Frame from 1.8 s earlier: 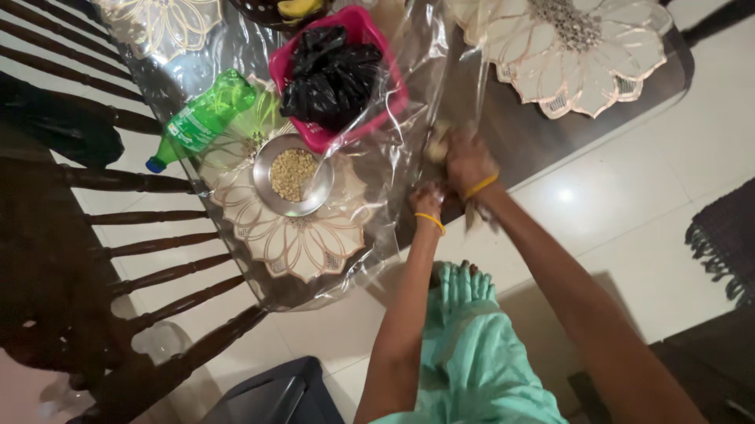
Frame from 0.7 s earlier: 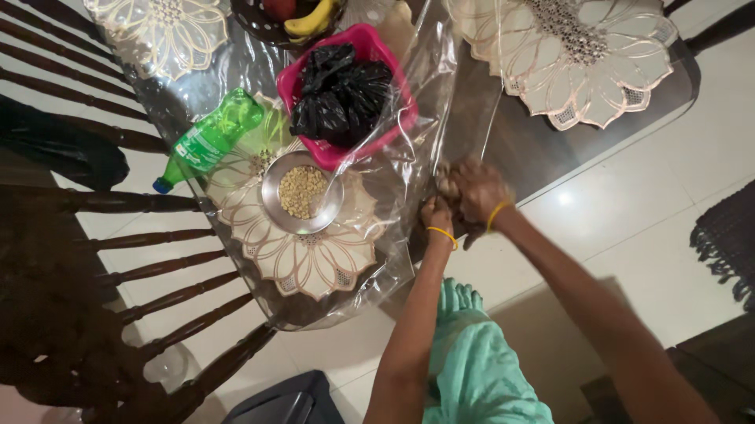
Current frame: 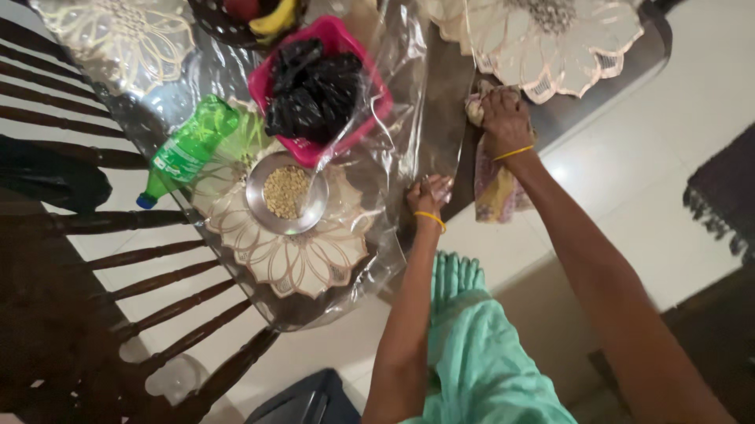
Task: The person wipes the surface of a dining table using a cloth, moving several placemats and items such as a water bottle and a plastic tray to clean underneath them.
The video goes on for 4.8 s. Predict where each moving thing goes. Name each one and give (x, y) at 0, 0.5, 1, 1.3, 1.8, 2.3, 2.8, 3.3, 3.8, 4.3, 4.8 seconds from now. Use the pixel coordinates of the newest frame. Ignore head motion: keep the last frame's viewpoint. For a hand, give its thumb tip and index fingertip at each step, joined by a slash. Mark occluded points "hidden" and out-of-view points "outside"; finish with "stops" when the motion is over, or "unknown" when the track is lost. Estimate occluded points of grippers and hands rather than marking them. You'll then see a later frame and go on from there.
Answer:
patterned wiping cloth: (493, 171) (504, 142) (493, 193) (423, 175) (461, 146) (468, 121) (472, 135) (483, 176) (473, 143) (473, 214) (500, 160)
clear plastic table cover: (389, 147) (391, 141) (388, 152) (391, 139) (394, 126) (393, 118) (394, 119) (395, 125) (398, 128) (404, 140) (399, 142)
left hand: (424, 179)/(435, 181) (420, 176)/(432, 177) (426, 181)/(427, 175) (427, 207)/(410, 182) (425, 211)/(408, 183) (424, 210)/(409, 182) (425, 211)/(412, 183) (427, 209)/(411, 183) (427, 214)/(413, 185) (430, 212)/(410, 181) (451, 188)/(431, 170)
right hand: (489, 134)/(482, 108) (510, 143)/(506, 115) (505, 178)/(507, 160) (422, 184)/(418, 159) (444, 117)/(437, 93) (457, 107)/(444, 68) (457, 107)/(441, 77) (441, 184)/(430, 170) (450, 121)/(435, 95) (482, 207)/(468, 190) (510, 173)/(505, 149)

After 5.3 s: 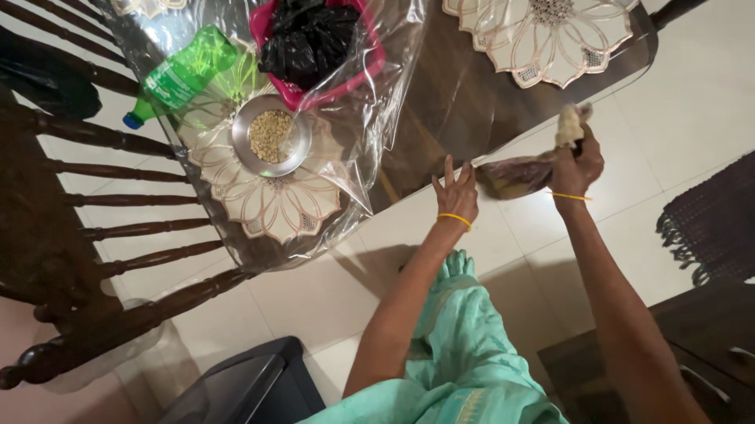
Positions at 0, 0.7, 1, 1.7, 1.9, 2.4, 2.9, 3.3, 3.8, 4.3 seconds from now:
patterned wiping cloth: (543, 163) (442, 115) (454, 121) (488, 78) (472, 112) (466, 96) (441, 138) (490, 64) (441, 176) (460, 108)
left hand: (468, 197)/(471, 169) (424, 181)/(404, 145) (419, 177)/(395, 145) stops
right hand: (561, 141)/(571, 127) (440, 113)/(430, 86) (436, 106)/(428, 81) (483, 52)/(480, 23) (471, 120)/(481, 86) (462, 59)/(458, 38) (423, 142)/(412, 120) (488, 39)/(490, 15) (449, 181)/(440, 152) (445, 71)/(443, 44)

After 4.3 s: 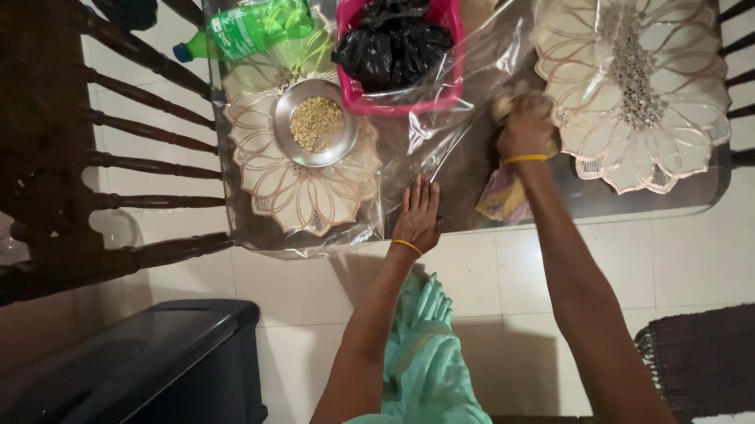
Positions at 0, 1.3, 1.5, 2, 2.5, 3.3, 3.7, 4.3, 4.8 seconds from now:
patterned wiping cloth: (507, 171) (506, 188) (484, 210) (472, 288) (467, 249) (627, 280) outside (724, 274) (691, 275)
left hand: (442, 220)/(432, 183) (442, 223)/(440, 185) (443, 221)/(439, 184) (442, 219)/(441, 183) (438, 221)/(441, 181) (478, 228)/(502, 206) (522, 252)/(532, 230) (555, 279)/(563, 251) (541, 229)/(547, 188)
right hand: (508, 129)/(517, 103) (509, 158)/(511, 133) (488, 203)/(487, 178) (499, 255)/(496, 256) (479, 257)/(489, 242) (655, 300)/(681, 287) outside outside (721, 272)/(731, 267)

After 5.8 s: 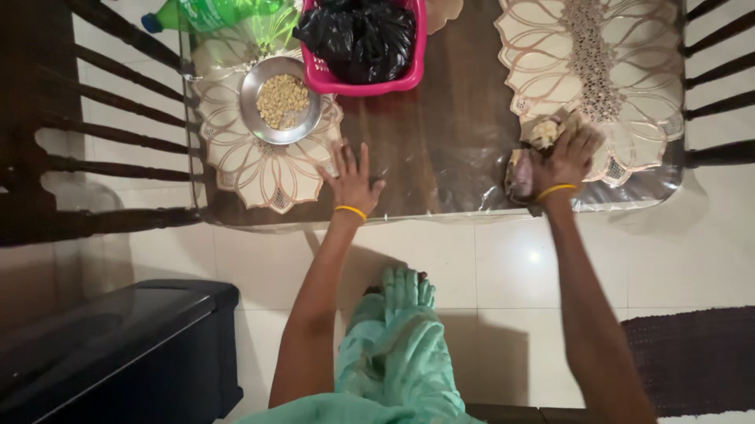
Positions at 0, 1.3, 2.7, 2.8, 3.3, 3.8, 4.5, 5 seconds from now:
patterned wiping cloth: (533, 159) (426, 106) (269, 214) (252, 203) (243, 131) (245, 197) (380, 177) (316, 204)
clear plastic table cover: (442, 77) (442, 77) (442, 77) (442, 77) (442, 77) (442, 77) (442, 77) (412, 111)
left hand: (389, 181)/(369, 142) (381, 179)/(355, 140) (211, 198)/(200, 193) (205, 197)/(204, 190) (215, 203)/(209, 199) (221, 201)/(210, 198) (225, 206)/(225, 203) (205, 219)/(202, 217)
right hand: (523, 155)/(560, 126) (420, 114)/(426, 84) (273, 230)/(268, 202) (253, 211)/(240, 187) (216, 97)/(211, 66) (250, 211)/(237, 186) (376, 199)/(395, 166) (313, 191)/(316, 187)

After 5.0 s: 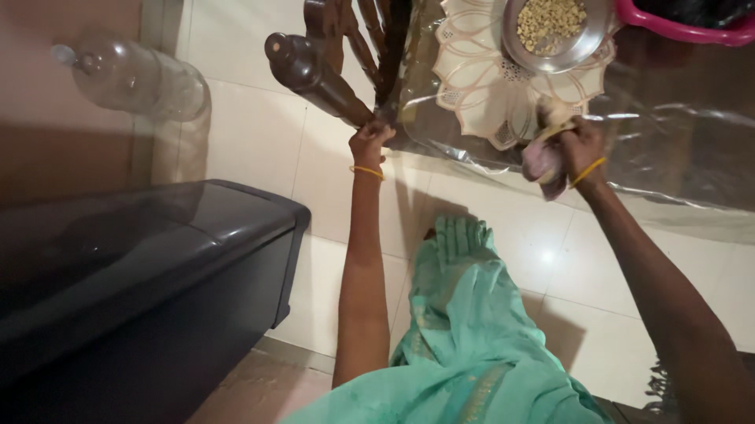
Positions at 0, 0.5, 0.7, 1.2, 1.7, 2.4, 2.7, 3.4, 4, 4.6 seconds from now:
patterned wiping cloth: (547, 151) (527, 213) (528, 215) (578, 169) (584, 211) (561, 121) (581, 139) (606, 131) (682, 96) (681, 81)
clear plastic table cover: (661, 77) (661, 77) (668, 75) (660, 74) (679, 77) (681, 82) (688, 76) (672, 64) (676, 63) (668, 57)
left hand: (389, 134)/(383, 131) (414, 72)/(406, 71) (422, 55)/(413, 57) (434, 37)/(420, 42) (459, 1)/outside (459, 33)/(451, 18) (460, 29)/(458, 17) (427, 38)/(433, 32) (421, 67)/(431, 76) (428, 82)/(433, 83)
right hand: (558, 135)/(551, 132) (520, 201)/(554, 152) (527, 184)/(570, 149) (575, 133)/(586, 117) (594, 183)/(617, 156) (605, 97)/(585, 118) (606, 106)/(604, 108) (628, 94)/(633, 112) (605, 96)/(613, 95) (564, 49)/(563, 55)

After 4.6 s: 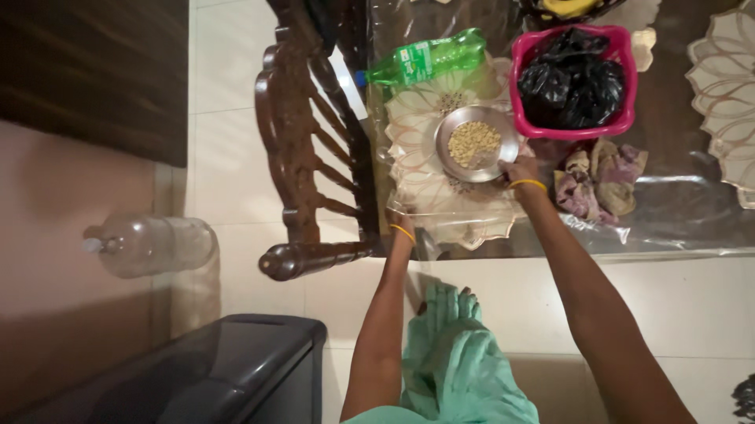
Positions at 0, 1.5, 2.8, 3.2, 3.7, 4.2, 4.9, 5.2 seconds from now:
clear plastic table cover: (578, 147) (572, 143) (567, 110) (551, 103) (538, 90) (540, 84) (557, 102) (543, 99)
steel plate of grains: (477, 144) (691, 128) stops
pink basket with black bag: (573, 82) (573, 82) (681, 36) (699, 14) (676, 16) stops
green plastic bottle: (425, 59) (425, 59) (425, 59) (425, 59) (421, 61) (455, 28) outside (687, 1)
left hand: (397, 205)/(401, 203) (405, 187)/(404, 176) (411, 192)/(409, 184) (405, 206)/(405, 199) (409, 209)/(409, 202) (412, 207)/(413, 201) (406, 206)/(409, 201) (405, 213)/(408, 207)
right hand: (496, 158)/(498, 161) (618, 159)/(604, 158) (657, 81)/(659, 87) (676, 38)/(671, 42) (445, 88)/(452, 50) (452, 44)/(462, 1) (700, 6)/outside (706, 13)/outside

